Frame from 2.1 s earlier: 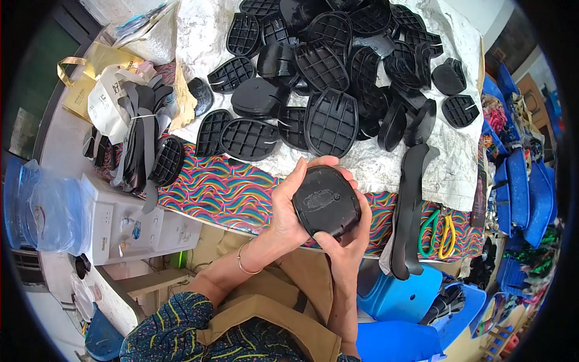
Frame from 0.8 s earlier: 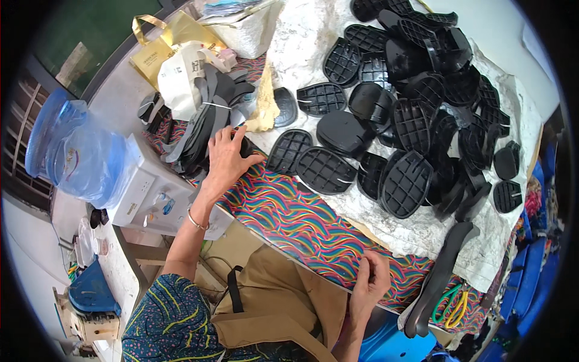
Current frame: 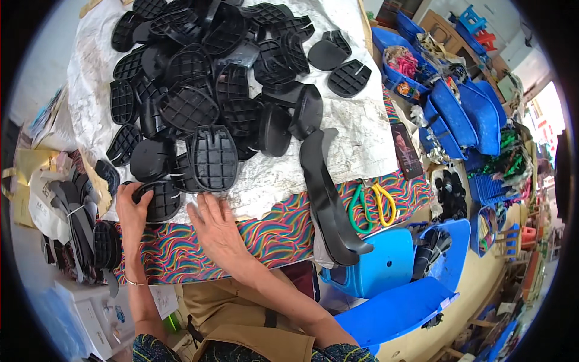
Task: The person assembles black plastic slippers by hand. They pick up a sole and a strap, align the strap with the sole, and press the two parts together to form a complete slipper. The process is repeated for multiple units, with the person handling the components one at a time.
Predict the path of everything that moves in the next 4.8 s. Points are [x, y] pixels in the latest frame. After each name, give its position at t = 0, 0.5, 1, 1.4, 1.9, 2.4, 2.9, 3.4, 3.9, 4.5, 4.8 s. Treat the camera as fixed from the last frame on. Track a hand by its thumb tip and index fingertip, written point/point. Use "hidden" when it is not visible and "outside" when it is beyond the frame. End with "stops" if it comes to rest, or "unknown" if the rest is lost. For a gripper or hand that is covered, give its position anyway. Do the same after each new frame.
black plastic heel piece with grid ribs: [158, 201] [158, 201] [158, 201] [158, 201] [165, 190] [186, 230] [222, 239] stops
black plastic heel piece with grid ribs: [129, 188] [129, 188] hidden hidden hidden [135, 201] stops
left hand: [147, 194]/[139, 187] [142, 191]/[137, 189] [126, 188]/[127, 177] [128, 179]/[127, 168] [131, 186]/[132, 174] [120, 189]/[119, 181] [185, 229]/[187, 225] [234, 233]/[238, 229] [319, 224]/[325, 206] [314, 208]/[317, 193] [324, 213]/[324, 200]
right hand: [202, 228]/[195, 204] [197, 228]/[193, 204] [139, 219]/[136, 195] [136, 206]/[133, 190] [147, 210]/[137, 186] [214, 264]/[195, 254] [246, 263]/[224, 248] [317, 200]/[327, 188] [332, 198]/[331, 190] [329, 196]/[331, 195] [338, 194]/[336, 193]

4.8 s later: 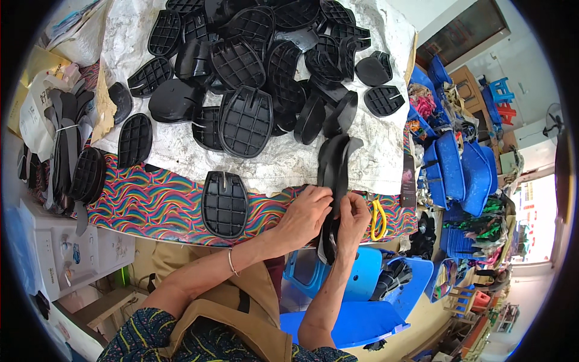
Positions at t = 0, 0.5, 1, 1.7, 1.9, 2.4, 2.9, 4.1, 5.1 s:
black plastic heel piece with grid ribs: [224, 205] [224, 205] [224, 205] [224, 205] [223, 206] [229, 229] [239, 230] [241, 211] [207, 272]
long curved black strip: [337, 194] [437, 261] [355, 282] [270, 220] [263, 211] [273, 225] [275, 231] [274, 229] [222, 249]
left hand: [327, 211]/[332, 199] [326, 214]/[331, 207] [308, 249]/[314, 256] [205, 187]/[196, 161] [211, 197]/[203, 175] [221, 213]/[226, 198] [241, 219]/[243, 200] [236, 192]/[238, 186] [226, 271]/[248, 229]
right hand: [343, 198]/[341, 197] [447, 266]/[446, 257] [401, 278]/[390, 272] [260, 216]/[252, 212] [257, 200]/[251, 198] [272, 210]/[264, 207] [271, 230]/[273, 207] [268, 247]/[263, 240] [244, 257]/[228, 237]

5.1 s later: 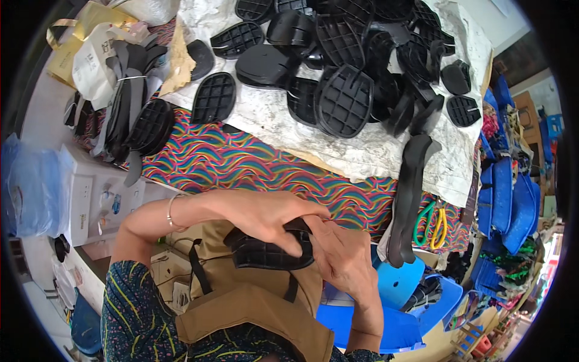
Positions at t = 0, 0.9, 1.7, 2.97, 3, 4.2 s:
black plastic heel piece with grid ribs: [273, 247] [299, 251] [321, 223] [351, 201] [350, 202] [337, 212]
long curved black strip: [299, 226] [323, 241] [329, 188] [351, 170] [351, 170] [344, 183]
left hand: [299, 249]/[330, 210] [308, 248]/[338, 223] [319, 207]/[319, 175] [346, 188]/[344, 159] [347, 189]/[346, 161] [336, 196]/[328, 169]
right hand: [318, 239]/[309, 214] [375, 256]/[378, 244] [336, 249]/[341, 246] [355, 230]/[348, 215] [356, 231]/[349, 214] [342, 226]/[343, 207]

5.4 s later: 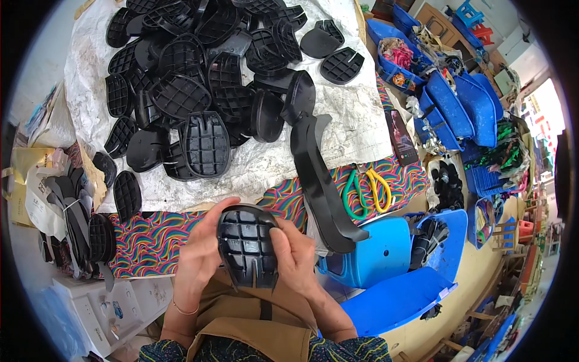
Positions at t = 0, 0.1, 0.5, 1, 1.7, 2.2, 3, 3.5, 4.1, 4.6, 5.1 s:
black plastic heel piece with grid ribs: [248, 246] [246, 247] [280, 222] [283, 222] [275, 236] [271, 243] [248, 261] [247, 260] [247, 245] [232, 235] [246, 234]
long curved black strip: [249, 208] [246, 209] [288, 183] [289, 183] [275, 201] [270, 209] [253, 229] [248, 226] [248, 212] [233, 218] [247, 229]
left hand: [218, 241]/[234, 199] [211, 238]/[236, 202] [224, 219]/[245, 200] [252, 232]/[262, 212] [251, 219]/[255, 200] [252, 219]/[252, 209] [257, 252]/[255, 202] [255, 246]/[253, 205] [252, 230]/[239, 196] [239, 229]/[235, 211] [248, 236]/[250, 226]
right hand: [273, 230]/[269, 220] [268, 232]/[264, 222] [313, 214]/[303, 204] [317, 215]/[304, 203] [302, 227]/[297, 213] [297, 230]/[289, 220] [273, 229]/[262, 226] [267, 228]/[263, 217] [271, 221]/[271, 209] [251, 225]/[254, 206] [263, 237]/[267, 219]

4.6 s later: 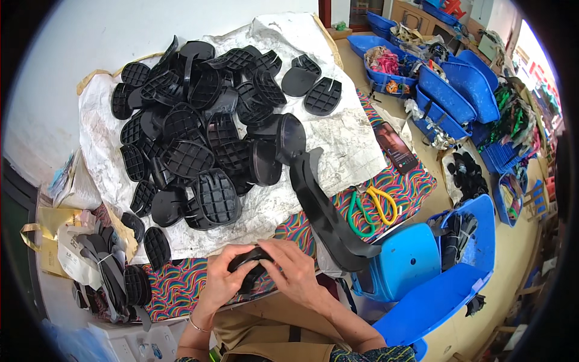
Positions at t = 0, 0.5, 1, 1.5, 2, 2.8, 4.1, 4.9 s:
black plastic heel piece with grid ribs: [251, 270] [264, 267] [258, 274] [258, 279] [261, 283] [259, 281] [248, 278] [253, 277]
long curved black strip: [250, 255] [264, 263] [258, 270] [257, 276] [260, 280] [259, 281] [249, 273] [253, 272]
left hand: [257, 264]/[250, 249] [266, 269]/[266, 260] [268, 283]/[252, 232] [264, 282]/[258, 241] [263, 283]/[257, 242] [268, 285]/[253, 239] [255, 279]/[244, 257] [252, 277]/[250, 266]
right hand: [267, 259]/[265, 243] [281, 268]/[280, 252] [278, 272]/[276, 258] [266, 287]/[258, 266] [262, 289]/[252, 272] [257, 289]/[254, 275] [260, 282]/[255, 266] [261, 279]/[260, 262]

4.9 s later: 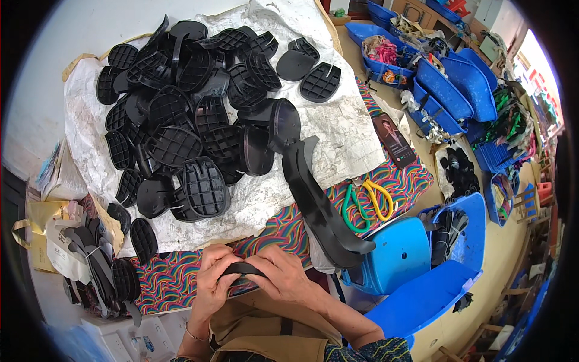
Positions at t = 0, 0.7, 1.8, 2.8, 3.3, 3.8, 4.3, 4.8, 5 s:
black plastic heel piece with grid ribs: [242, 273] [242, 267] [242, 259] [240, 260] [256, 251] [256, 242] [263, 243] [265, 241] [267, 239]
long curved black strip: [242, 268] [242, 260] [242, 253] [240, 255] [266, 230] [256, 236] [262, 239] [265, 239] [267, 236]
left hand: [242, 274]/[240, 261] [240, 264]/[233, 253] [236, 256]/[233, 247] [232, 259]/[221, 258] [227, 257]/[217, 235] [240, 252]/[239, 232] [250, 255]/[255, 229] [250, 254]/[260, 232] [251, 254]/[261, 233]
right hand: [251, 275]/[250, 258] [249, 270]/[249, 254] [250, 263]/[254, 247] [250, 264]/[253, 248] [275, 246]/[275, 234] [283, 258]/[284, 240] [274, 244]/[265, 234] [277, 248]/[274, 238] [276, 249]/[278, 239]

